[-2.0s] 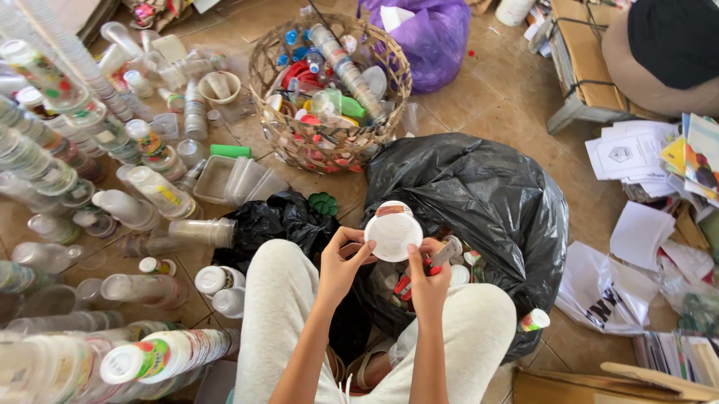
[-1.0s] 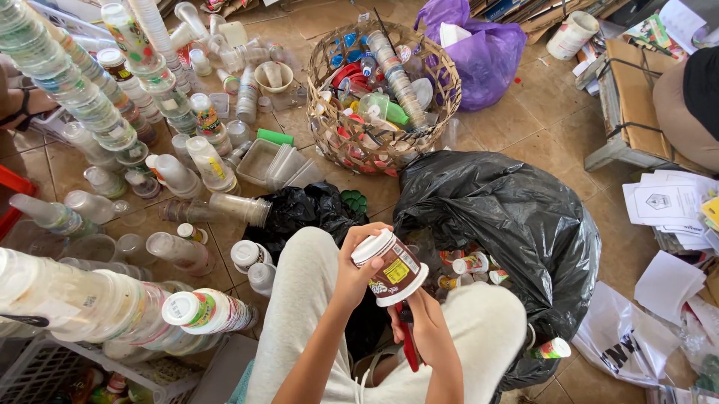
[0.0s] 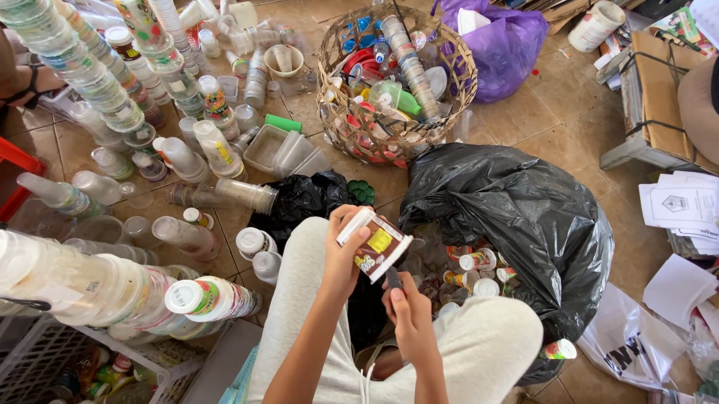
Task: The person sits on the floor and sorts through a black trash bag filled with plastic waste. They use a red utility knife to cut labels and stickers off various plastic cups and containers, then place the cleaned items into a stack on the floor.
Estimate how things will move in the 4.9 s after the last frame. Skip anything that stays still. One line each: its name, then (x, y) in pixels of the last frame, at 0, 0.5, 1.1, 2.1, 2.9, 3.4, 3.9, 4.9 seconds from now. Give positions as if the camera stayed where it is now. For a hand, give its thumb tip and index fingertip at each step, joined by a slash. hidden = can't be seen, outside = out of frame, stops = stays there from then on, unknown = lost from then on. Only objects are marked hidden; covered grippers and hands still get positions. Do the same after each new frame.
brown-labeled white plastic cup: (374, 244) (382, 244) (353, 261) (372, 269) (372, 268) (366, 257) (350, 252) (368, 262)
red utility knife: (393, 283) (417, 289) (414, 295) (413, 298) (414, 300) (409, 293) (396, 282) (417, 296)
left hand: (367, 235)/(355, 212) (370, 243)/(346, 215) (369, 285)/(319, 241) (392, 283)/(356, 247) (386, 275)/(355, 237) (379, 265)/(348, 229) (371, 263)/(339, 227) (382, 271)/(360, 232)
right hand: (396, 292)/(382, 288) (420, 287)/(424, 264) (401, 292)/(415, 272) (414, 287)/(410, 275) (420, 275)/(415, 261) (414, 268)/(407, 255) (398, 263)/(390, 250) (417, 271)/(406, 263)

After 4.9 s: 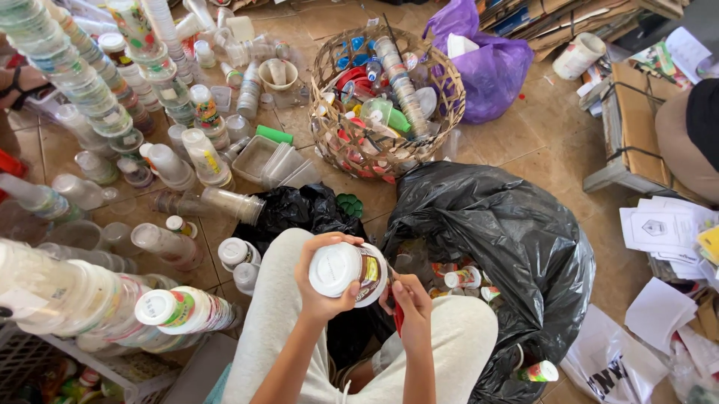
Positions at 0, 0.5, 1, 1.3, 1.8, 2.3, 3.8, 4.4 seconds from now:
brown-labeled white plastic cup: (347, 273) (365, 271) (391, 287) (382, 278) (385, 268) (386, 246) (333, 233) (327, 235)
red utility knife: (398, 309) (399, 294) (412, 296) (420, 298) (442, 299) (445, 278) (397, 252) (398, 264)
left hand: (361, 282)/(341, 242) (380, 290)/(368, 245) (402, 311)/(399, 262) (391, 301)/(384, 250) (386, 287)/(386, 237) (388, 267)/(386, 216) (296, 205)/(331, 203) (304, 212)/(326, 208)
right hand: (399, 284)/(389, 275) (399, 280)/(393, 271) (420, 283)/(414, 275) (423, 290)/(415, 281) (441, 280)/(432, 258) (416, 269)/(433, 243) (366, 252)/(380, 236) (410, 253)/(396, 228)

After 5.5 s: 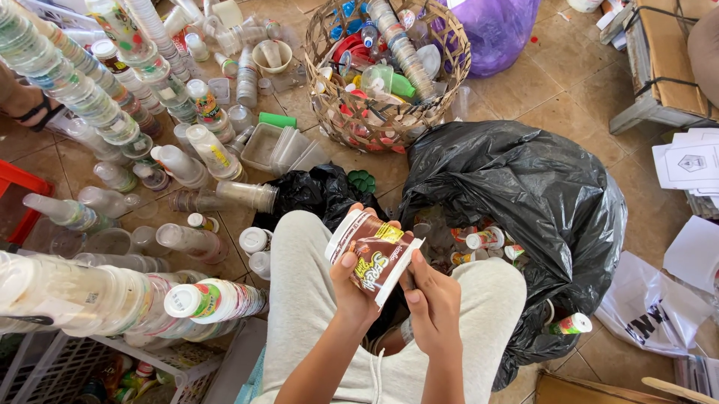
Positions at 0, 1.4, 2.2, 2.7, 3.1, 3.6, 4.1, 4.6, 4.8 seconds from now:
brown-labeled white plastic cup: (372, 255) (376, 265) (333, 255) (295, 235) (225, 226) (220, 210) (248, 231) (263, 242) (272, 244)
red utility knife: (407, 283) hidden hidden hidden (401, 239) (414, 245) (433, 267) stops
left hand: (351, 256)/(359, 207) (359, 282)/(349, 226) (373, 263)/(324, 228) (352, 239)/(308, 201) (287, 216)/(238, 201) (259, 215)/(215, 204) (260, 232)/(228, 224) (260, 239)/(238, 231) (270, 244)/(247, 239)
right hand: (407, 289)/(409, 248) (415, 286)/(420, 242) (395, 262)/(392, 248) (385, 242)/(400, 207) (400, 232)/(409, 207) (416, 220)/(419, 201) (437, 225)/(433, 213) (438, 237)/(438, 227) (440, 236)/(439, 226)

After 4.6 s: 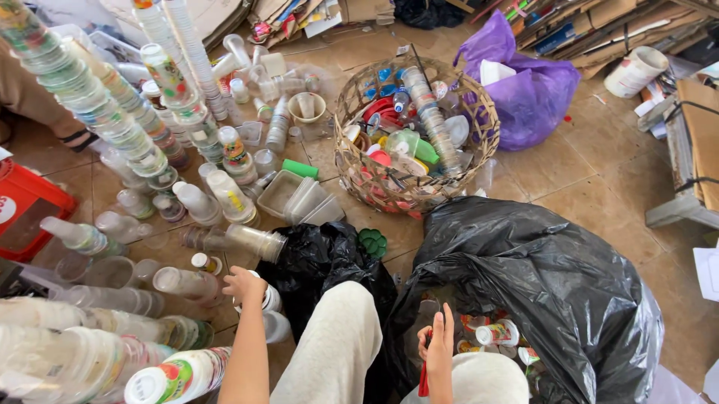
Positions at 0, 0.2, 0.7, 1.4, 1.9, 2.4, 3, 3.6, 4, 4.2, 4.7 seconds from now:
brown-labeled white plastic cup: (258, 293) (269, 294) (275, 292) (271, 284) stops
red utility knife: (427, 353) (429, 350) (424, 348) (426, 353) (443, 367) (484, 398) (516, 403) (539, 403) (532, 398) (512, 391) (467, 362)
colorful Ale-ale cup with red rim: (498, 333) (498, 333) (498, 333) (498, 333) (498, 333) (498, 333) (498, 333) (505, 302) (513, 307) (527, 314) (490, 360)
left hand: (259, 285)/(238, 273) (268, 290)/(246, 281) (274, 292)/(248, 279) (287, 268)/(270, 254) (402, 299)/(402, 289) (391, 324)/(389, 311) (390, 343)/(389, 327) (484, 312)/(457, 298) (474, 309)/(468, 310) (463, 330)/(467, 311) (436, 350)/(454, 313)
right hand: (441, 318)/(443, 303) (443, 316)/(444, 303) (437, 312)/(433, 299) (438, 314)/(427, 303) (465, 331)/(445, 317) (521, 372)/(489, 369) (566, 388)/(525, 390) (581, 396)/outside (570, 388)/(539, 394) (541, 373)/(509, 380) (472, 366)/(470, 388)

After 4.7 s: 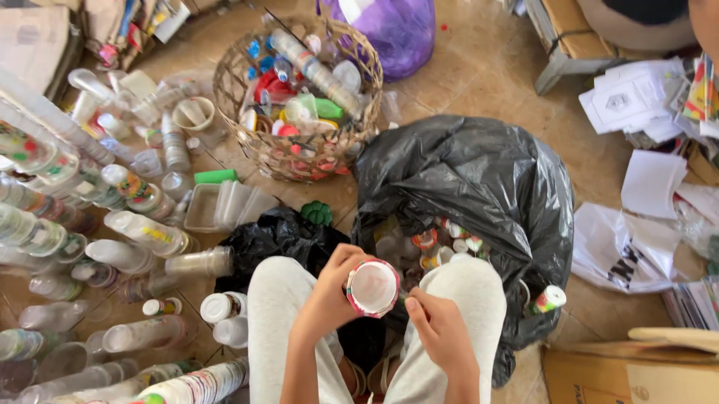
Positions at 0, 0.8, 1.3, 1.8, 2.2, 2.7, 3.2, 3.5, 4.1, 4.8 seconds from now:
red utility knife: (407, 301) (384, 322) (388, 320) (386, 316) (394, 320) (393, 325) (399, 329) (399, 327) (399, 323) (394, 318)
colorful Ale-ale cup with red rim: (372, 287) (229, 377) outside outside outside hidden hidden hidden outside outside
left hand: (376, 303)/(377, 264) (372, 334)/(353, 293) (327, 338)/(345, 279) (354, 318)/(352, 276) (365, 323)/(358, 280) (366, 330)/(358, 281) (371, 336)/(357, 282) (379, 344)/(350, 282) (379, 355)/(358, 288) (372, 342)/(351, 282)
right hand: (411, 302)/(417, 321) (382, 329)/(380, 322) (384, 326)/(381, 316) (382, 320)/(378, 302) (390, 324)/(382, 308) (388, 330)/(380, 308) (393, 336)/(382, 310) (394, 338)/(383, 310) (401, 331)/(385, 312) (405, 327)/(389, 320)

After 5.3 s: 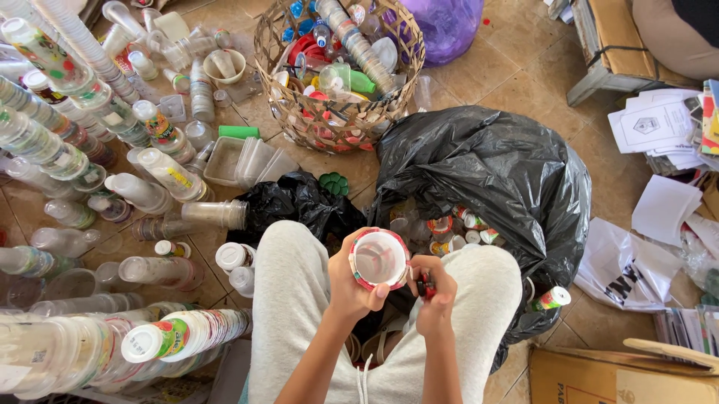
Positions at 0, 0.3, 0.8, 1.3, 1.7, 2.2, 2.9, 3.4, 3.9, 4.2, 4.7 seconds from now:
red utility knife: (424, 285) (427, 292) (407, 293) (396, 286) (408, 242) (383, 244) (339, 248) (354, 240) (374, 261) (376, 273) (375, 272)
colorful Ale-ale cup with red rim: (379, 260) (369, 257) (355, 255) (343, 254) (320, 263) (329, 254) (340, 279) (348, 271) (335, 273) (332, 284) (335, 292)
left hand: (390, 285)/(374, 234) (379, 281)/(368, 232) (368, 273)/(354, 232) (349, 270)/(345, 236) (304, 286)/(334, 253) (297, 221)/(340, 223) (309, 245)/(352, 259) (333, 247)/(362, 246) (344, 292)/(340, 246) (343, 311)/(337, 253) (349, 319)/(342, 262)
right hand: (441, 295)/(408, 269) (398, 278)/(409, 265) (385, 274)/(388, 265) (376, 270)/(374, 264) (381, 231)/(382, 231) (348, 238)/(349, 227) (347, 255)/(340, 230) (361, 256)/(358, 224) (375, 283)/(383, 227) (378, 299)/(389, 235) (388, 295)/(390, 235)

